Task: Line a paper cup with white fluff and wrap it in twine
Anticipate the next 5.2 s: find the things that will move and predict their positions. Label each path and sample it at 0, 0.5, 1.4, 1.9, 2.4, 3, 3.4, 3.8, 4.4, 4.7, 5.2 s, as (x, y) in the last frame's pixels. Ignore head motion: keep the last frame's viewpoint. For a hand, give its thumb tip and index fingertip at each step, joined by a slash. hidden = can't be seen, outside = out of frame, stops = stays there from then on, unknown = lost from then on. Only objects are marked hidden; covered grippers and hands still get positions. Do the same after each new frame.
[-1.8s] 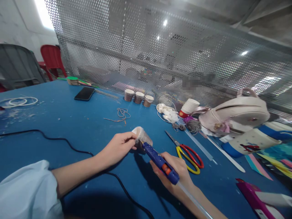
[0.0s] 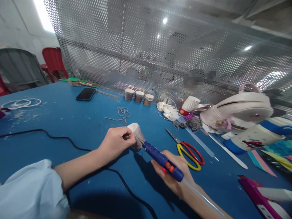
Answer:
blue hot glue gun: (163, 162) (175, 151) (164, 157) (166, 157) (166, 156) (170, 154) (170, 155) (169, 155) (172, 152) stops
left hand: (131, 136)/(130, 141) (135, 134)/(132, 147) (134, 139)/(139, 139) (137, 133)/(137, 140) (133, 137)/(131, 141) (135, 141)/(138, 136) (133, 136)/(134, 138) (133, 137)/(134, 138) (129, 130)/(134, 129) (127, 130)/(128, 137) (130, 131)/(128, 139)
right hand: (154, 160)/(159, 167) (161, 150)/(171, 166) (154, 157)/(163, 167) (155, 156)/(164, 166) (156, 156)/(164, 166) (158, 153)/(164, 162) (158, 154)/(165, 163) (158, 153)/(167, 163) (160, 152)/(167, 161) (161, 151)/(167, 161) (161, 151)/(169, 165)

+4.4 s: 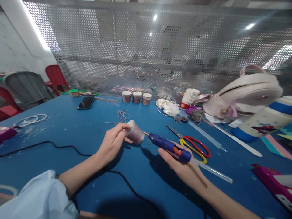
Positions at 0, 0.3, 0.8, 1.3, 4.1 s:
twine-wrapped paper cup: (135, 133) (132, 134) (131, 137) (129, 137) (129, 137)
blue hot glue gun: (170, 148) (170, 147) (170, 148) (168, 146) (173, 142)
left hand: (126, 132)/(132, 130) (123, 131)/(126, 138) (127, 133)/(127, 140) (113, 118)/(114, 121) (86, 129)/(84, 123)

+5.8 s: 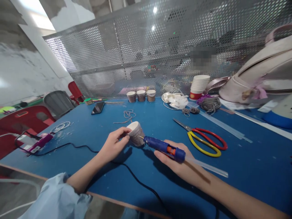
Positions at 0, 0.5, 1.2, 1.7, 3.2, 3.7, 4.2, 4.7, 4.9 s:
twine-wrapped paper cup: (136, 134) (138, 137) (140, 136) (147, 141) (141, 136) (142, 135) stops
blue hot glue gun: (165, 148) (163, 152) (172, 142) (169, 136) (166, 144) (164, 146) (162, 150) (164, 150) (162, 154)
left hand: (129, 135)/(133, 135) (131, 134)/(132, 138) (132, 136)/(135, 141) (140, 145)/(143, 151) (135, 133)/(140, 133) (139, 142)/(142, 133) (138, 136)/(141, 133) (137, 141)/(143, 132) (138, 139)/(143, 132)
right hand: (155, 151)/(165, 159) (153, 154)/(162, 162) (159, 141)/(160, 154) (153, 142)/(155, 133) (154, 149)/(160, 161) (151, 151)/(158, 165) (150, 154)/(156, 159) (152, 153)/(159, 160) (152, 156)/(161, 163)

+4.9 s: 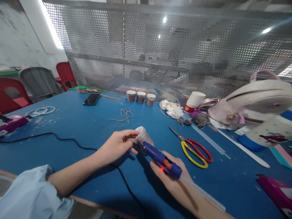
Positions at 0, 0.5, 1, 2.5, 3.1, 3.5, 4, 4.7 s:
twine-wrapped paper cup: (144, 137) (144, 139) (144, 139) (138, 138) (139, 140) (139, 141) (137, 139) (142, 141)
blue hot glue gun: (162, 160) (158, 166) (159, 166) (168, 165) (169, 164) (170, 165) (172, 163) (166, 163)
left hand: (138, 142)/(143, 135) (136, 142)/(142, 135) (138, 142)/(142, 135) (132, 137)/(135, 138) (132, 143)/(137, 143) (133, 140)/(132, 145) (131, 143)/(133, 140) (136, 137)/(137, 142)
right hand: (151, 161)/(159, 170) (152, 167)/(156, 173) (153, 170)/(157, 173) (157, 163)/(167, 175) (158, 162)/(167, 173) (159, 162)/(168, 174) (160, 161)/(169, 173) (156, 162)/(165, 173)

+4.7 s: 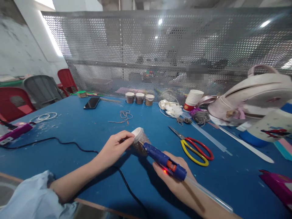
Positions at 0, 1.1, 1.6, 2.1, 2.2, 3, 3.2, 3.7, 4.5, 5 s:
twine-wrapped paper cup: (141, 141) (143, 141) (142, 143) (140, 146) (141, 145) (136, 143) (134, 140) (135, 141) (136, 141) (139, 143)
left hand: (134, 138)/(136, 142) (135, 140)/(137, 145) (134, 140)/(138, 145) (134, 140)/(137, 147) (134, 140)/(137, 147) (129, 139)/(130, 143) (127, 141)/(128, 143) (134, 147)/(133, 147) (129, 143)/(131, 144) (132, 146)/(137, 145)
right hand: (155, 161)/(163, 171) (154, 164)/(163, 174) (156, 161)/(164, 172) (154, 163)/(163, 173) (153, 164)/(162, 174) (155, 163)/(165, 175) (155, 163)/(164, 174) (158, 160)/(167, 173) (158, 163)/(165, 173) (157, 161)/(164, 177)

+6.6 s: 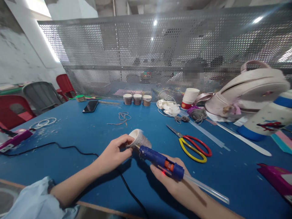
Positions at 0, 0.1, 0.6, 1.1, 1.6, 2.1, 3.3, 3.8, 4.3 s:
twine-wrapped paper cup: (139, 142) (139, 142) (137, 143) (134, 144) (136, 145) (136, 143) (142, 136) (144, 137) (145, 138)
blue hot glue gun: (162, 162) (163, 161) (167, 156) (167, 157) (171, 156) (173, 155) (165, 146) (164, 148) (162, 155)
left hand: (132, 148)/(135, 148) (131, 148)/(136, 148) (133, 142)/(133, 148) (131, 143)/(129, 149) (136, 154)/(137, 151) (138, 152)/(136, 151) (136, 132)/(138, 135) (137, 135)/(138, 139) (138, 135)/(139, 139)
right hand: (152, 164)/(159, 174) (153, 163)/(159, 173) (155, 158)/(166, 173) (154, 159)/(166, 175) (157, 157)/(169, 174) (159, 155)/(172, 172) (156, 149)/(168, 164) (154, 153)/(168, 169) (156, 156)/(163, 165)

